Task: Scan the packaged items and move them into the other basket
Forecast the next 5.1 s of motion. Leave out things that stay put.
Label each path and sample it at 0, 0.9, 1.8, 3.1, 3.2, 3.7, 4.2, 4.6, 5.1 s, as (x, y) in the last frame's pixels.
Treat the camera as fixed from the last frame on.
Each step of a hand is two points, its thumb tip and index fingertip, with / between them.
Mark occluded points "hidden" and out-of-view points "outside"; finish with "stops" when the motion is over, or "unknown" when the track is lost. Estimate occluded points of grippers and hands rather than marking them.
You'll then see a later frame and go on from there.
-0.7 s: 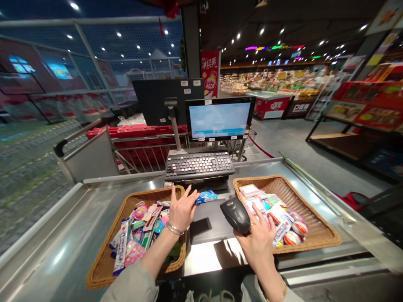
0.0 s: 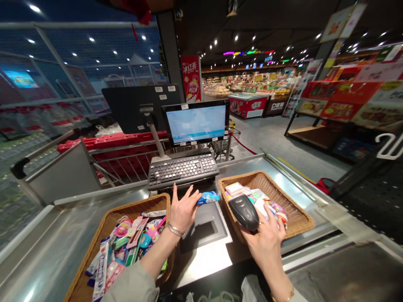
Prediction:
black barcode scanner: (244, 212) (280, 208) (281, 204) (197, 222) (195, 223) (190, 225) stops
dark blue packet: (208, 198) (239, 195) (254, 191) stops
long pink and red pencil pack: (137, 232) (137, 232) (137, 232) hidden hidden hidden (141, 231) (143, 231) (150, 219)
left hand: (196, 203)/(204, 195) (232, 196)/(238, 191) (242, 188)/(244, 181) (142, 246)/(144, 234) (140, 246)/(140, 235) (142, 238)/(133, 243) (140, 239)/(132, 245) (136, 240)/(132, 236) (138, 232)/(136, 222)
right hand: (243, 221)/(246, 215) (276, 216)/(280, 211) (278, 210)/(285, 203) (199, 235)/(201, 226) (197, 237)/(199, 227) (192, 237)/(194, 231) (194, 233)/(195, 228) (194, 233)/(195, 227) (195, 232)/(194, 225)

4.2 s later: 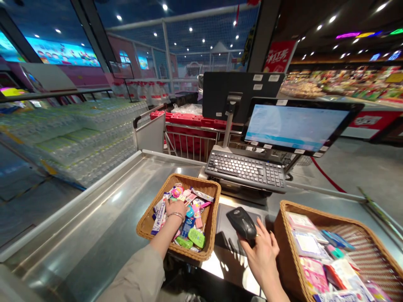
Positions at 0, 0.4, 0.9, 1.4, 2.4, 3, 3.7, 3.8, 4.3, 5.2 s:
black barcode scanner: (242, 224) (241, 222) (242, 223) (242, 225) (236, 229) (237, 229) (252, 228) (256, 230) (278, 237) (340, 267)
long pink and red pencil pack: (188, 200) (191, 201) (202, 196) (217, 201) (220, 208) (222, 207) (234, 204) (237, 204) (255, 208) (295, 223)
left hand: (188, 206)/(181, 206) (187, 205)/(185, 201) (194, 202)/(194, 193) (207, 205)/(208, 197) (212, 209)/(212, 200) (213, 208)/(214, 199) (225, 207)/(225, 196) (228, 207)/(229, 196) (246, 209)/(248, 198) (291, 221)/(294, 211)
right hand: (243, 237)/(244, 232) (244, 237)/(244, 231) (245, 236)/(245, 229) (247, 239)/(245, 231) (245, 243)/(242, 234) (246, 243)/(243, 234) (264, 246)/(259, 234) (267, 248)/(263, 236) (289, 257)/(284, 243) (351, 290)/(348, 275)

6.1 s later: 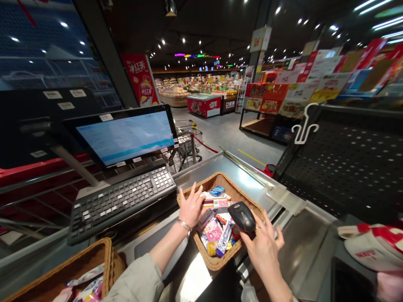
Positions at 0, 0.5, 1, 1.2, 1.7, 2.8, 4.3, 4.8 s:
black barcode scanner: (242, 218) (231, 216) (197, 226) (182, 231) (140, 266) (125, 282) (132, 279) (131, 281)
long pink and red pencil pack: (215, 203) (208, 208) (217, 209) stops
long green pencil pack: outside outside outside outside outside outside outside (79, 297)
left hand: (208, 207)/(206, 198) (202, 209)/(197, 193) (167, 231)/(159, 212) (147, 247)/(137, 226) outside/(85, 280) outside outside outside
right hand: (243, 227)/(245, 223) (234, 227)/(235, 220) (200, 236)/(201, 225) (185, 245)/(186, 232) (147, 281)/(148, 271) (132, 294)/(134, 284) (139, 291)/(140, 281) (141, 290)/(139, 284)

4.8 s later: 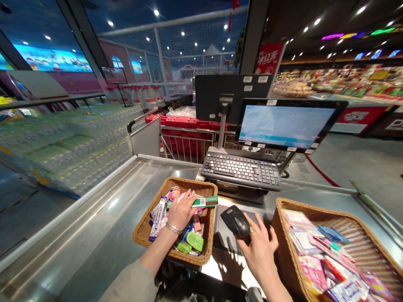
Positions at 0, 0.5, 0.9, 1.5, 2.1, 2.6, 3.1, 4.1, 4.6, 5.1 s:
black barcode scanner: (236, 222) (238, 223) (238, 224) (239, 225) (239, 225) (239, 225) (254, 227) (298, 248) (332, 265) (393, 296)
long green pencil pack: (205, 201) (213, 202) (219, 204) (223, 204) (224, 204) (225, 203) (235, 203) (269, 214) (291, 225) (313, 243)
left hand: (194, 205)/(198, 197) (202, 205)/(207, 197) (208, 206)/(213, 198) (212, 206)/(217, 198) (213, 206)/(218, 198) (214, 206)/(218, 197) (224, 205)/(229, 197) (256, 212)/(265, 206) (279, 219)/(288, 216) (300, 231)/(315, 232)
right hand: (242, 235)/(239, 229) (245, 237)/(242, 231) (246, 239)/(243, 232) (247, 240)/(244, 230) (247, 241)/(243, 229) (249, 240)/(244, 229) (264, 244)/(260, 233) (309, 272)/(305, 254) (342, 290)/(341, 273) outside

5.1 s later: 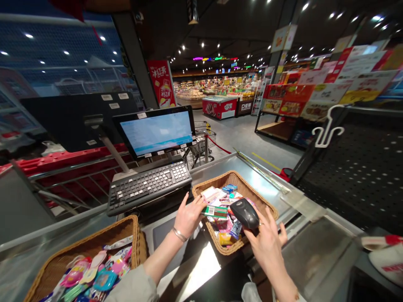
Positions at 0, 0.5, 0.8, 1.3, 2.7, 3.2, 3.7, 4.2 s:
black barcode scanner: (245, 214) (257, 211) (244, 209) (213, 215) (160, 244) (158, 242) stops
long green pencil pack: (215, 211) (232, 222) stops
small light blue case: (105, 281) (105, 281) (105, 281) (105, 281) (105, 281) (116, 279) (113, 279) (100, 280)
left hand: (202, 212)/(209, 205) (228, 221)/(223, 205) (215, 217)/(209, 200) (182, 227)/(174, 208) outside/(101, 279) (116, 287)/(108, 285) (107, 289)/(105, 283) (87, 294)/(95, 276)
right hand: (249, 226)/(248, 218) (258, 221)/(259, 220) (248, 220)/(247, 212) (219, 226)/(219, 224) (165, 254)/(168, 250) (162, 252)/(165, 248) (165, 249)/(167, 245) (167, 250)/(167, 248)

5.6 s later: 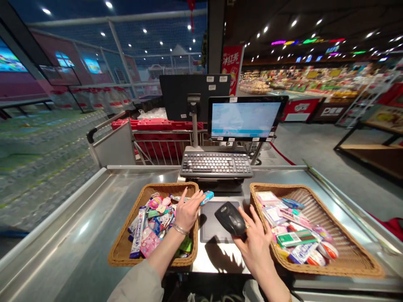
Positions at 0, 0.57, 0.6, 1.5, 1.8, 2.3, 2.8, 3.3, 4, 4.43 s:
black barcode scanner: (230, 219) (233, 221) (233, 221) (238, 222) (247, 222) (265, 223) (281, 222) (295, 222) (332, 234) (357, 245)
small light blue case: (207, 197) (213, 196) (213, 196) (216, 196) (224, 195) (242, 194) (258, 194) (271, 196) (291, 205) (303, 205)
left hand: (200, 203)/(207, 196) (204, 202)/(213, 194) (204, 202)/(213, 194) (207, 201)/(216, 194) (215, 201)/(223, 194) (232, 200)/(242, 194) (248, 199)/(257, 194) (260, 201)/(271, 197) (280, 208)/(291, 205) (285, 211)/(305, 206)
right hand: (239, 233)/(234, 223) (242, 235)/(237, 225) (242, 235)/(237, 225) (247, 236)/(242, 224) (256, 235)/(251, 223) (273, 237)/(269, 221) (287, 237)/(284, 223) (301, 238)/(300, 225) (336, 250)/(338, 236) (358, 259)/(358, 250)

